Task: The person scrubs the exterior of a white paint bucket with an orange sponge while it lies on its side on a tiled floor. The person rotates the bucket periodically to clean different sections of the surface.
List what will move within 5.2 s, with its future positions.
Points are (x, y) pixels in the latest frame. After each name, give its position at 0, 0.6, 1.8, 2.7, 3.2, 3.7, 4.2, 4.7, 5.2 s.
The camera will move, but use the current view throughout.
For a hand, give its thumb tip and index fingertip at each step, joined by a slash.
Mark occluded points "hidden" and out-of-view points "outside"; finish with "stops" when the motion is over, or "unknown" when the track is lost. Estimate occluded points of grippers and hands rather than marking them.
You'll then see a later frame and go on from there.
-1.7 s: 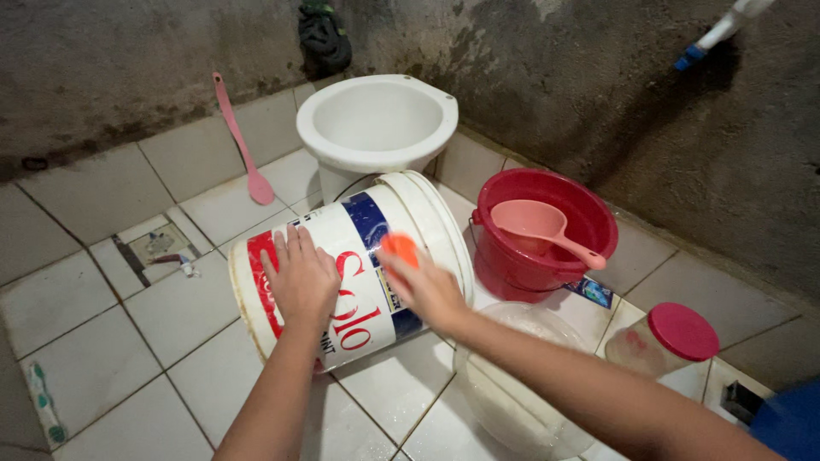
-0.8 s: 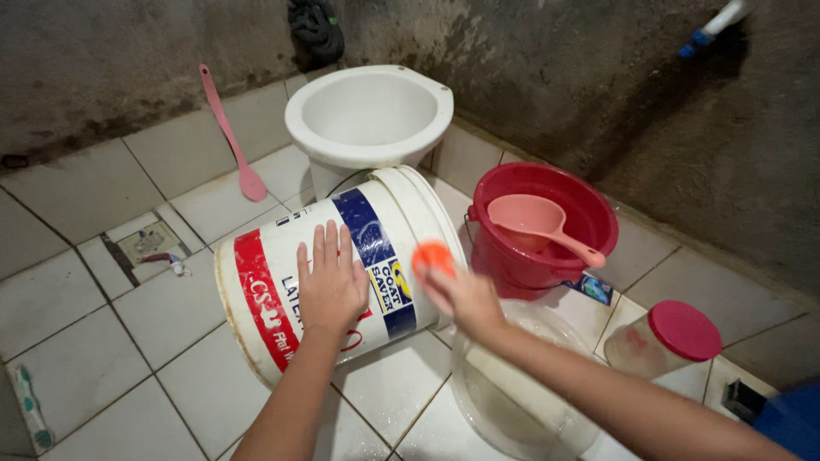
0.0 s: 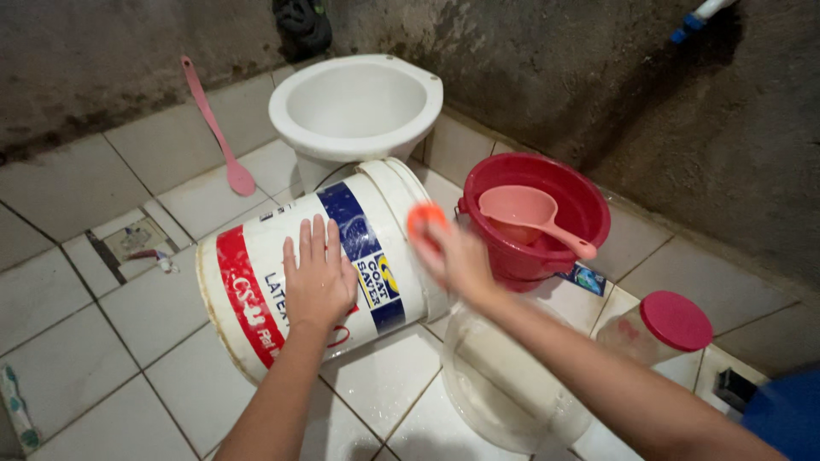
white paint bucket: (323, 268) (323, 271) (336, 264) (326, 253) stops
orange scrub brush: (428, 230) (448, 268) (473, 272) (393, 232) (398, 188) (420, 218) (410, 261) (428, 229) (440, 240)
left hand: (344, 261)/(329, 221) (344, 261)/(328, 222) (239, 274)/(201, 281) (374, 239)/(363, 203) (371, 235)/(362, 201) (373, 236)/(363, 201) (371, 237)/(361, 201) (372, 237)/(362, 201) (397, 226)/(377, 196)
right hand: (417, 242)/(422, 231) (439, 288)/(441, 263) (431, 224)/(434, 239) (385, 231)/(387, 203) (393, 154)/(390, 141) (420, 192)/(414, 174) (407, 266)/(401, 242) (427, 196)/(416, 200) (434, 211)/(427, 196)

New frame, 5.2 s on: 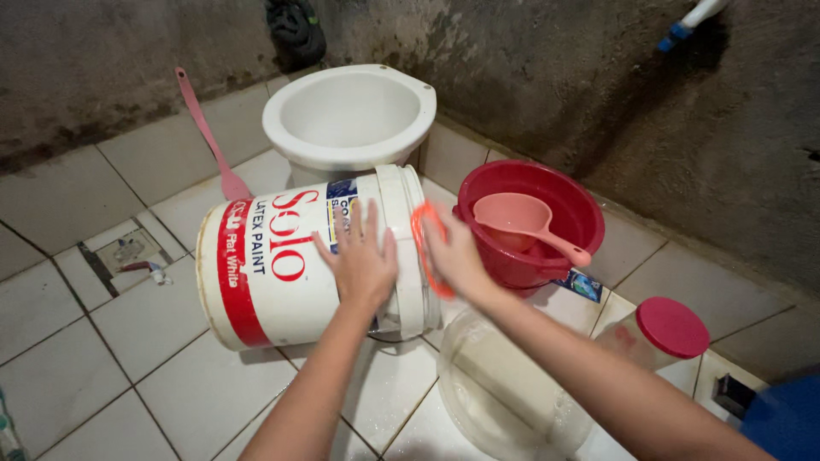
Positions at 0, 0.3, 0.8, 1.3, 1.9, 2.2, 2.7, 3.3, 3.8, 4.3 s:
orange scrub brush: (432, 248) (420, 184) (427, 236) (423, 220) (503, 360) (501, 350) (493, 285) (423, 218) (420, 173) (429, 202)
left hand: (389, 234)/(370, 205) (402, 235)/(379, 206) (400, 235)/(378, 205) (400, 236)/(379, 206) (397, 238)/(378, 207) (397, 236)/(378, 204) (398, 239)/(379, 208) (396, 237)/(377, 208) (413, 237)/(389, 209) (409, 238)/(387, 215)
right hand: (426, 220)/(420, 205) (417, 143)/(411, 143) (422, 205)/(414, 197) (420, 185)/(408, 190) (488, 358)/(503, 333) (497, 370)/(510, 334) (481, 285)/(489, 268) (408, 232)/(438, 204) (409, 164)/(427, 151) (418, 203)/(439, 176)

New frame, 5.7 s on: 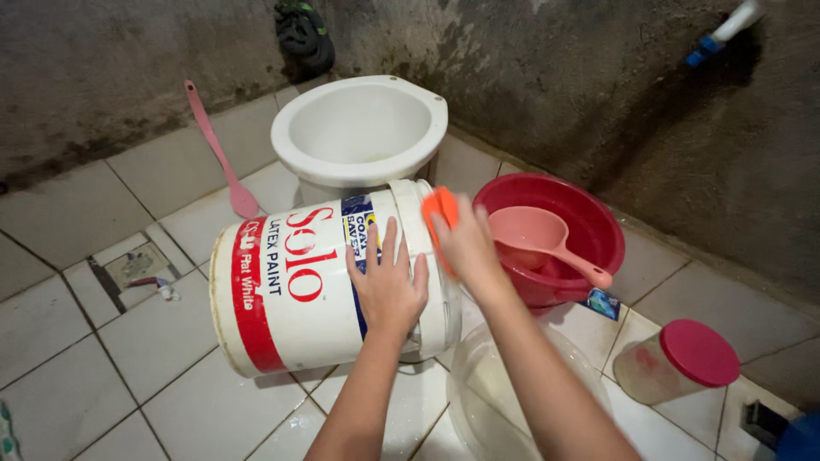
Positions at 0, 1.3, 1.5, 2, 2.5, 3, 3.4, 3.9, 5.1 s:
orange scrub brush: (442, 224) (422, 280) (424, 217) (434, 316) (421, 206) (416, 239) (398, 188) (400, 248) (252, 235)
left hand: (421, 261)/(402, 237) (400, 267)/(391, 231) (361, 270)/(349, 236) (355, 270)/(339, 235) (355, 270)/(339, 236) (355, 268)/(339, 236) (354, 271)/(338, 236) (356, 266)/(339, 234) (281, 254)/(237, 207)
right hand: (435, 218)/(451, 199) (404, 286)/(432, 243) (406, 228)/(435, 194) (413, 318)/(443, 284) (403, 215)/(432, 187) (400, 249)/(428, 213) (382, 201)/(407, 171) (389, 261)/(409, 220) (432, 232)/(428, 225)

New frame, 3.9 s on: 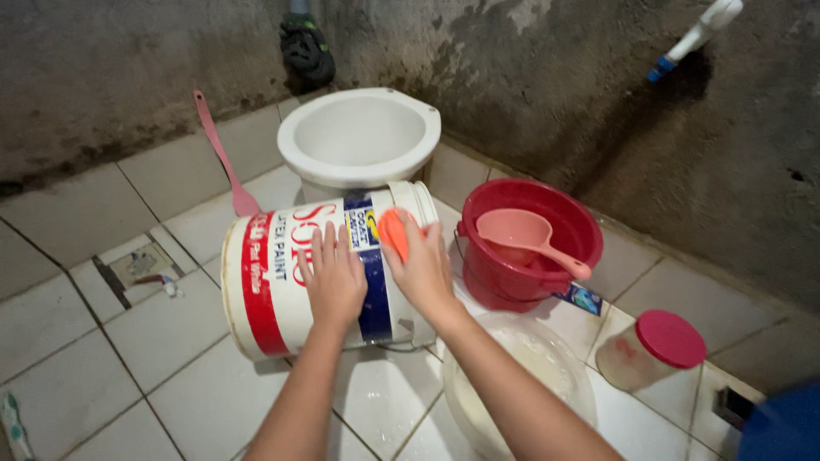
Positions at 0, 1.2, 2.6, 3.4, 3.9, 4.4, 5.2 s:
orange scrub brush: (395, 237) (261, 228) (383, 231) (368, 223) (236, 251) (361, 250) (380, 247)
left hand: (355, 256)/(340, 227) (286, 246)/(248, 203) (400, 254)/(379, 205) (381, 240)/(355, 195) (268, 264)/(217, 233) (376, 271)/(343, 226) (395, 270)/(365, 226)
right hand: (385, 248)/(402, 212) (423, 225)/(419, 219) (434, 237)/(432, 231) (434, 204)/(433, 204) stops

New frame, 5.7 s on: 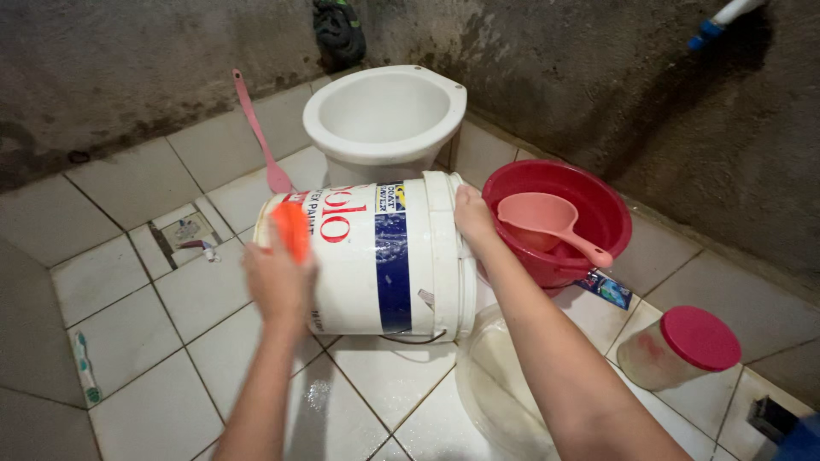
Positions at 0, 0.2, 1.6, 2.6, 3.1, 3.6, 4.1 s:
white paint bucket: (365, 257) (366, 257) (365, 246) stops
orange scrub brush: (291, 233) (361, 231) (353, 226) (404, 231) (256, 246) (377, 243) (302, 270)
left hand: (307, 256)/(266, 219) (373, 256)/(340, 214) (368, 255)/(337, 204) (416, 256)/(384, 219) (291, 263)/(237, 243) (374, 247)/(352, 244) (329, 283)/(289, 279)
right hand: (463, 187)/(459, 188) (465, 187)/(462, 186) (419, 265)/(485, 218) (425, 265)/(488, 218) stops

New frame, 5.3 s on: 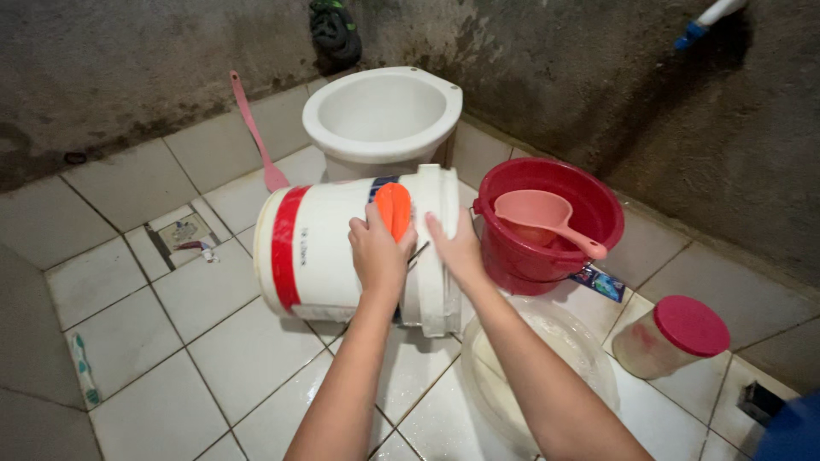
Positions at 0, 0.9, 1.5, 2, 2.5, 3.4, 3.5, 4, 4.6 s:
orange scrub brush: (392, 214) (392, 219) (324, 241) (342, 226) (308, 251) (420, 234) (419, 246) (262, 269) (280, 259)
left hand: (412, 231)/(376, 210) (403, 242)/(374, 215) (344, 259)/(307, 243) (359, 239)/(325, 230) (334, 265)/(294, 256) (440, 251)/(405, 224) (434, 264)/(400, 233) (291, 273)/(247, 268) (303, 258)/(255, 248)
right hand: (427, 219)/(445, 209) (469, 213)/(461, 221) (454, 212)/(447, 213) (452, 217)/(446, 216) (450, 217)/(444, 218) (472, 232)/(462, 236) (474, 233)/(464, 238) (471, 226)/(460, 238) (468, 199)/(455, 206)

